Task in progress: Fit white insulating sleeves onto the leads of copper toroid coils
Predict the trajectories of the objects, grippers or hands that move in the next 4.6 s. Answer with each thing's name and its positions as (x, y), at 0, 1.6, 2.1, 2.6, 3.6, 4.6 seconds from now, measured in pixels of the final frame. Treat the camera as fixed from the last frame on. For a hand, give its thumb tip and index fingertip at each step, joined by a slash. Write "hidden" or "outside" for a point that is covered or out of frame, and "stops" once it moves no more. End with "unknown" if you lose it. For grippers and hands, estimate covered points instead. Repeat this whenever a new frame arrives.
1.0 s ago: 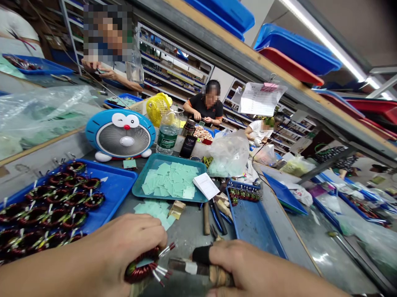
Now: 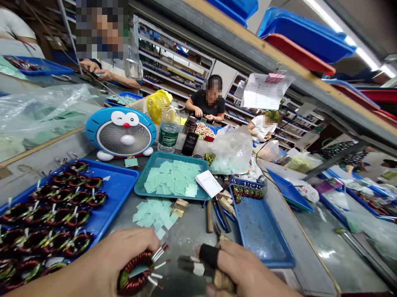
copper toroid coil: (136, 273) (135, 275) (137, 264) (138, 255) (144, 262) (148, 248)
flat-nose pliers with taped handles: (203, 270) (187, 280) (189, 285) (188, 277) (185, 261) (199, 243)
left hand: (146, 279)/(147, 277) (147, 270)/(155, 259) unknown
right hand: outside/(197, 271) outside/(187, 276) outside/(180, 274) unknown

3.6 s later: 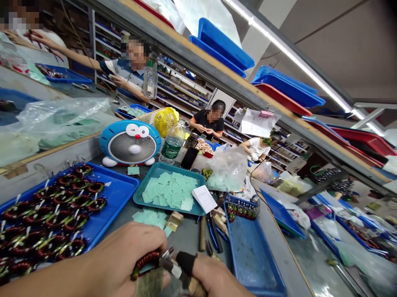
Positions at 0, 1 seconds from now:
copper toroid coil: (148, 264) (149, 253)
flat-nose pliers with taped handles: (180, 274) (194, 257)
left hand: (167, 273)/(153, 271) (159, 290)/(154, 255)
right hand: outside/(167, 277) (192, 286)/(189, 272)

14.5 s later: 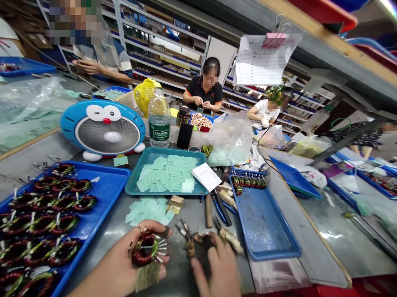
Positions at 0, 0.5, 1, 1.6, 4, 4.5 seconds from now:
copper toroid coil: hidden (135, 246) (135, 252) (135, 273) (142, 263) (141, 261)
flat-nose pliers with taped handles: (190, 240) (215, 252) (167, 267) (175, 275) (167, 294) (169, 292)
right hand: (197, 259)/(200, 249) (209, 259)/(207, 246) (177, 285)/(166, 246) outside/(165, 263) outside/(165, 263) (188, 296)/(171, 262)

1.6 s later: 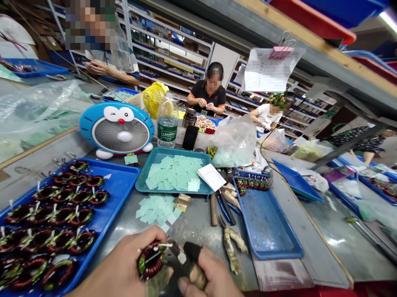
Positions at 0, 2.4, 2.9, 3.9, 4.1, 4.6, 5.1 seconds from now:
copper toroid coil: (151, 260) (158, 251) (157, 249) (163, 270) (165, 267) (170, 250) (170, 250)
flat-nose pliers with taped handles: (185, 266) (178, 283) (180, 281) (190, 279) (192, 278) (198, 258) (201, 255)
left hand: (170, 284)/(161, 268) (178, 264)/(172, 251) (174, 254)/(170, 251) (180, 294)/(169, 282) (184, 291)/(171, 276) (183, 267)/(174, 261) (182, 262)/(171, 261)
right hand: (182, 288)/(176, 254) (183, 288)/(176, 254) (196, 287)/(182, 253) unknown

